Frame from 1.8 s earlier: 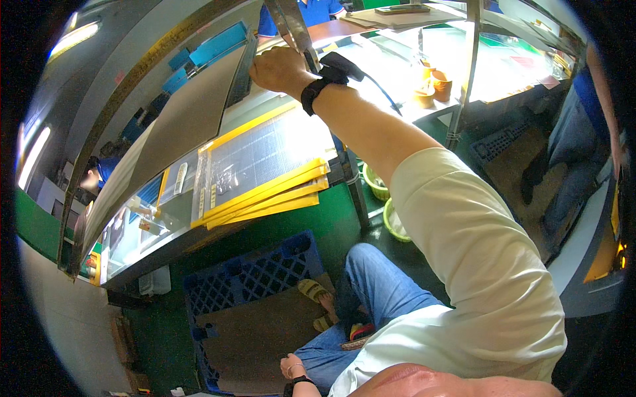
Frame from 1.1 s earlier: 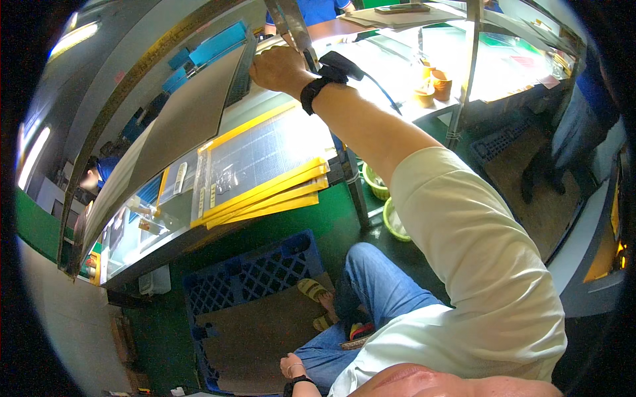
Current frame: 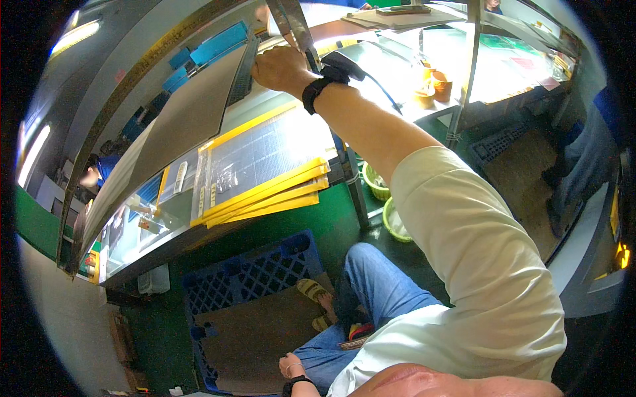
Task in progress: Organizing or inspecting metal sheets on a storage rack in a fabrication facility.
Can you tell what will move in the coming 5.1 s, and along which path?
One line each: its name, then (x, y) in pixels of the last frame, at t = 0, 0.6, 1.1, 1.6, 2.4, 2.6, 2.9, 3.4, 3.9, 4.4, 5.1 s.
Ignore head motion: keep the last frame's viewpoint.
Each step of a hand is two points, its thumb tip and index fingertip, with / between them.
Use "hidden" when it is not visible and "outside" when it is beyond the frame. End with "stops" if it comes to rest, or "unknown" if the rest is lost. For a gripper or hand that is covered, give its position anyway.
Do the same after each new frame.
left hand: (288, 355)/(288, 360) (288, 355)/(287, 360) (288, 355)/(287, 360) (288, 354)/(288, 360) (288, 355)/(287, 360) (288, 355)/(288, 360) (288, 355)/(289, 360) (293, 354)/(292, 360) (294, 348)/(293, 356) (315, 344)/(301, 346) (357, 325)/(352, 326)

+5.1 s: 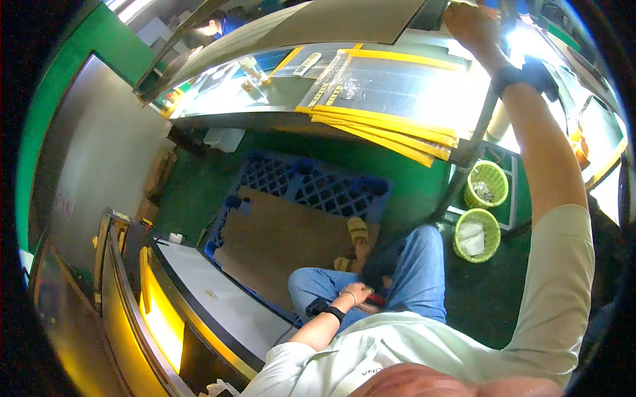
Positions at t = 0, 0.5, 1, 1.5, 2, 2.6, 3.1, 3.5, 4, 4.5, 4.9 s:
left hand: (370, 289)/(365, 287) (342, 321)/(342, 303) (349, 326)/(349, 309) (349, 327)/(348, 311) unknown
right hand: (450, 10)/(460, 20) (450, 12)/(460, 19) (457, 14)/(459, 12) (460, 9)/(466, 8) (465, 9)/(471, 10) (469, 27)/(468, 22) (457, 18)/(460, 16) (453, 13)/(457, 16) (455, 16)/(459, 18) (455, 19)/(458, 23) (456, 14)/(462, 18)

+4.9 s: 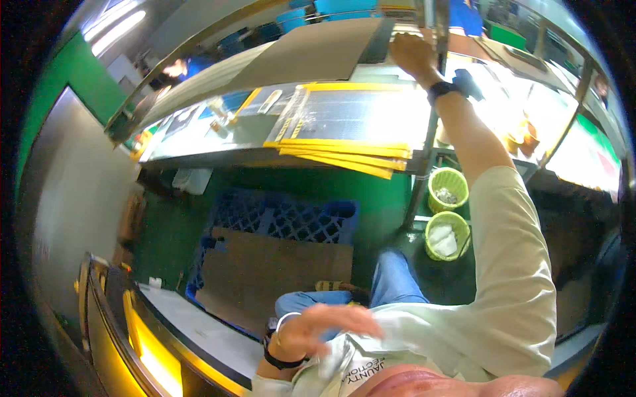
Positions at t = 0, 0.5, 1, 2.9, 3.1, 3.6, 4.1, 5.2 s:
left hand: (328, 349)/(367, 337) outside outside (313, 389)/(363, 381) (311, 382)/(360, 375) (293, 313)/(279, 305) stops
right hand: (384, 42)/(391, 44) (385, 46)/(389, 42) (383, 37)/(388, 39) (375, 46)/(380, 48) (377, 48)/(380, 52) (375, 46)/(378, 51) (377, 45)/(381, 50) (378, 44)/(383, 45)

